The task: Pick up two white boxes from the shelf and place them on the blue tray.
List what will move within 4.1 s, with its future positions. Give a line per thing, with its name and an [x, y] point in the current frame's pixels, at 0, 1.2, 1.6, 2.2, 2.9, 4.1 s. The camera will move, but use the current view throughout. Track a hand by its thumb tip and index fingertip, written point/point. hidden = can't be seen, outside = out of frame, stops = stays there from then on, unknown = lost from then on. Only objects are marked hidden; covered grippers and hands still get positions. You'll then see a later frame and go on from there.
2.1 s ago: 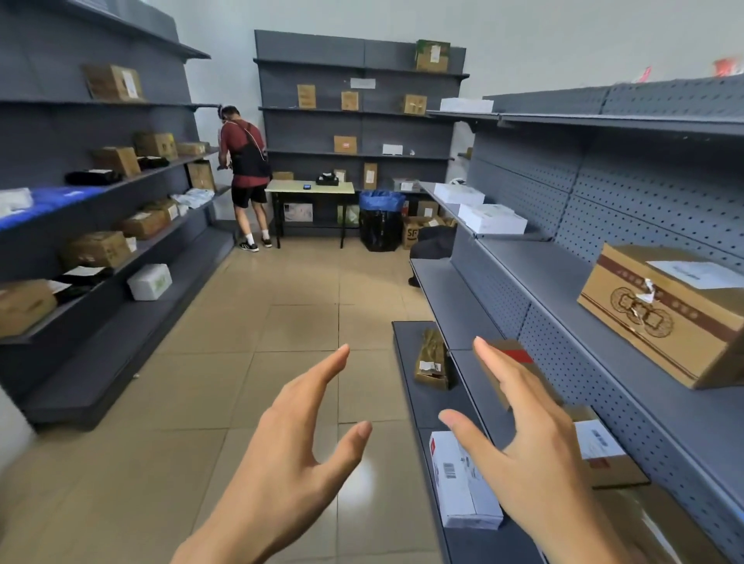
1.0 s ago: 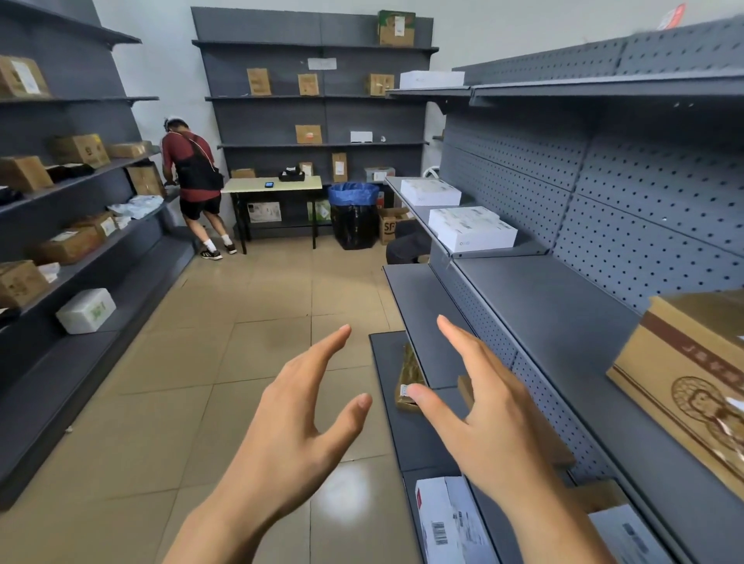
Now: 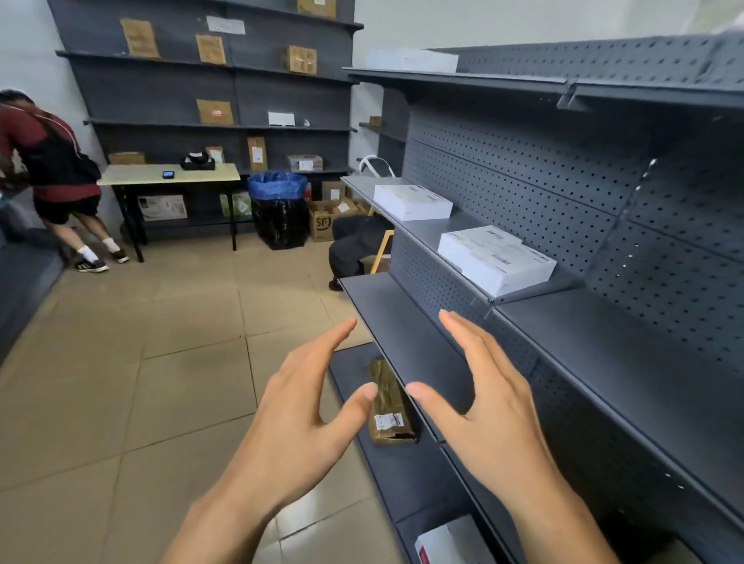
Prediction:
white box with shipping label: [477, 245] [477, 245] [477, 245] [477, 245] [472, 252] [494, 249]
white box with shipping label: [509, 267] [509, 267] [509, 267] [509, 267] [508, 280] [544, 293]
left hand: [370, 390]/[355, 315] [386, 246]/[387, 212] [426, 238]/[431, 211] [473, 239]/[494, 220] [436, 268]/[473, 241] [450, 257]/[469, 230]
right hand: [417, 390]/[438, 311] [420, 252]/[444, 216] [452, 238]/[477, 208] [487, 242]/[527, 231] [453, 283]/[485, 254] [487, 307]/[513, 257]

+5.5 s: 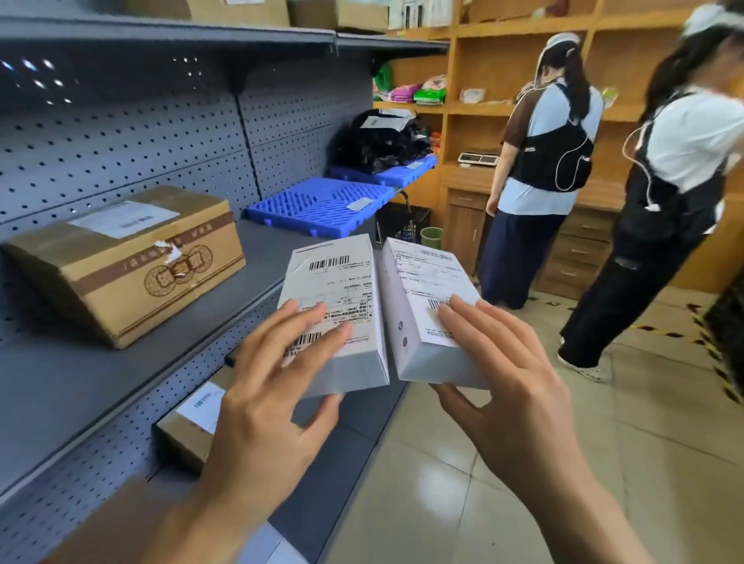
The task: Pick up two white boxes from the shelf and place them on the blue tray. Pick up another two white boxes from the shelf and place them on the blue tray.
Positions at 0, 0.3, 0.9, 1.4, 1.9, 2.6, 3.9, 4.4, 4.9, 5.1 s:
white box with shipping label: [335, 312] [335, 287] [309, 220] [305, 204] [307, 184] [305, 188] [301, 192] [301, 192] hidden hidden
white box with shipping label: [430, 309] [437, 292] [385, 215] [366, 191] [360, 162] [349, 157] [348, 150] hidden hidden hidden
left hand: [334, 384]/[339, 325] [334, 351]/[341, 298] [307, 261]/[309, 219] [305, 240]/[308, 203] [315, 212]/[316, 178] [304, 209]/[310, 180] [267, 195]/[251, 156] [169, 262]/[140, 226] outside outside
right hand: [438, 387]/[442, 311] [441, 361]/[445, 292] [393, 271]/[391, 214] [372, 235]/[371, 193] [367, 201]/[364, 164] [351, 192]/[341, 161] [305, 187]/[299, 155] [206, 239]/[185, 208] outside outside

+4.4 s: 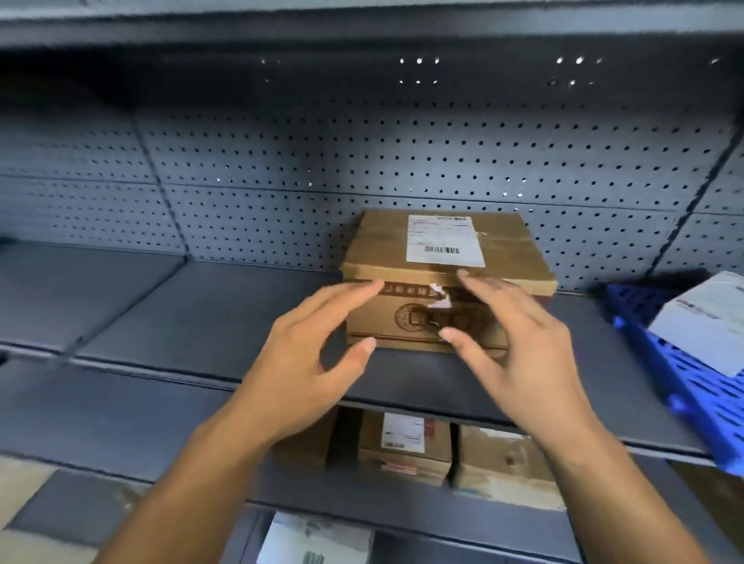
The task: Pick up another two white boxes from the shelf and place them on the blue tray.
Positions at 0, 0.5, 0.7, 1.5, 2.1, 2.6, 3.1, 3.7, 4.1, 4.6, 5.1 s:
white labeled box with red stripe: hidden outside outside outside outside outside outside outside outside outside [52, 323]
left hand: [371, 337]/[379, 281] [12, 399]/[42, 361] outside outside outside outside outside outside outside outside outside
right hand: [446, 331]/[461, 277] [122, 370]/[146, 299] outside outside outside outside outside outside outside outside outside

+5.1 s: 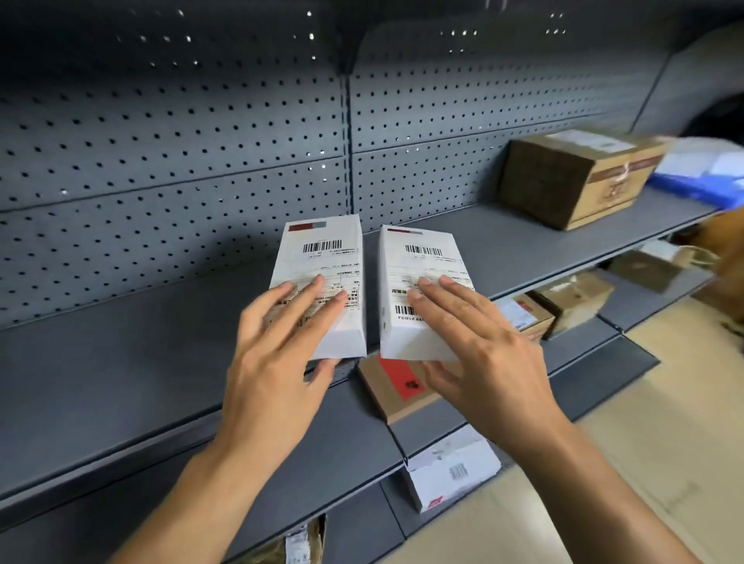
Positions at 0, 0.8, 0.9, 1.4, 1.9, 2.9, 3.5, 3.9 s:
white labeled box with red stripe: [320, 285] [605, 271] [637, 274] outside outside outside outside outside
white labeled box with red stripe: [424, 291] [743, 313] outside outside outside outside outside outside
left hand: [325, 358]/[334, 295] [623, 333]/[664, 279] [652, 336]/[700, 284] outside outside outside outside outside
right hand: [435, 360]/[416, 295] [743, 376]/outside outside outside outside outside outside outside

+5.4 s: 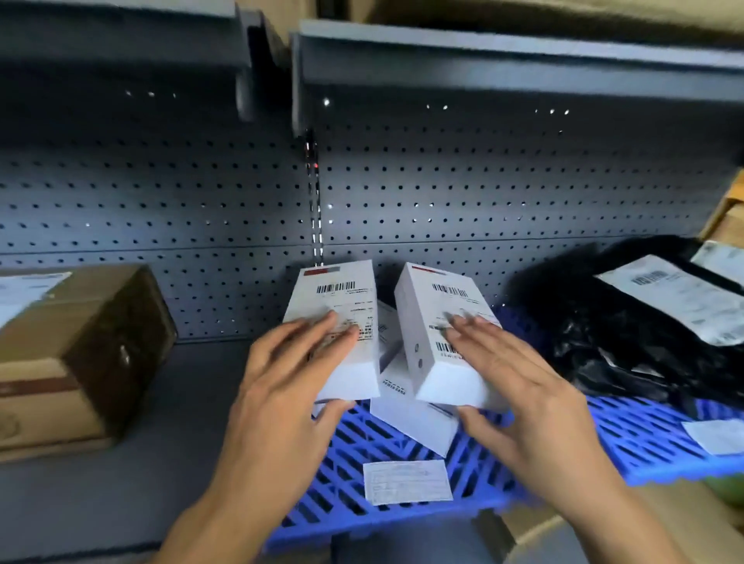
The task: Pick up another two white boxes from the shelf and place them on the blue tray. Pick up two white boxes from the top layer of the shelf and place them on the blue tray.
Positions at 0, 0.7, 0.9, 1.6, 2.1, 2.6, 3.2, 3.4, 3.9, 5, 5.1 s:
white labeled box with red stripe: [335, 327] [332, 330] [333, 329] [349, 316] [349, 316] hidden hidden hidden hidden hidden hidden
white labeled box with red stripe: [449, 333] [455, 323] [464, 332] [486, 354] hidden hidden hidden hidden hidden hidden hidden
left hand: [345, 413]/[349, 328] [371, 397]/[384, 325] [391, 386]/[384, 316] [280, 508]/[256, 441] outside unknown
right hand: [454, 406]/[453, 334] [453, 389]/[445, 322] [460, 378]/[451, 324] [344, 457]/[339, 390] unknown

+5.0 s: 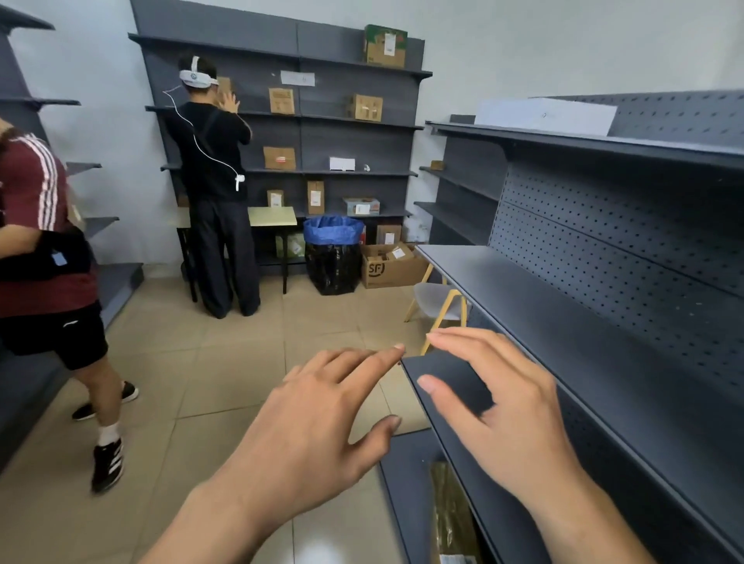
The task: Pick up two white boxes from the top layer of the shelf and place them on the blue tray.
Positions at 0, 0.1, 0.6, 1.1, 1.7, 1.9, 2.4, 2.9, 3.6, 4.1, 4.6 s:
white box with printed top: [511, 113] [511, 113] [511, 113] [511, 113] [511, 113] [511, 113] [511, 113] [510, 122] [510, 119] [558, 95] outside
white box with printed top: [564, 117] [564, 117] [564, 117] [564, 117] [564, 117] [564, 117] [564, 117] [563, 130] [584, 118] [665, 101] outside
left hand: [399, 420]/[402, 341] [363, 381]/[364, 297] [283, 261]/[291, 226] [355, 219]/[359, 168] [417, 178]/[425, 128] [440, 156]/[450, 110] [470, 109]/[485, 71] [459, 123]/[476, 81] [450, 132]/[455, 91] [477, 117]/[479, 61] [574, 176]/[594, 79]
right hand: [429, 375]/[432, 336] [390, 341]/[396, 306] [301, 262]/[310, 234] [358, 211]/[366, 188] [420, 165]/[427, 146] [440, 144]/[447, 122] [482, 91]/[501, 73] [461, 115]/[500, 90] [489, 126]/[488, 81] [513, 126]/[513, 61] [635, 236]/[657, 76]

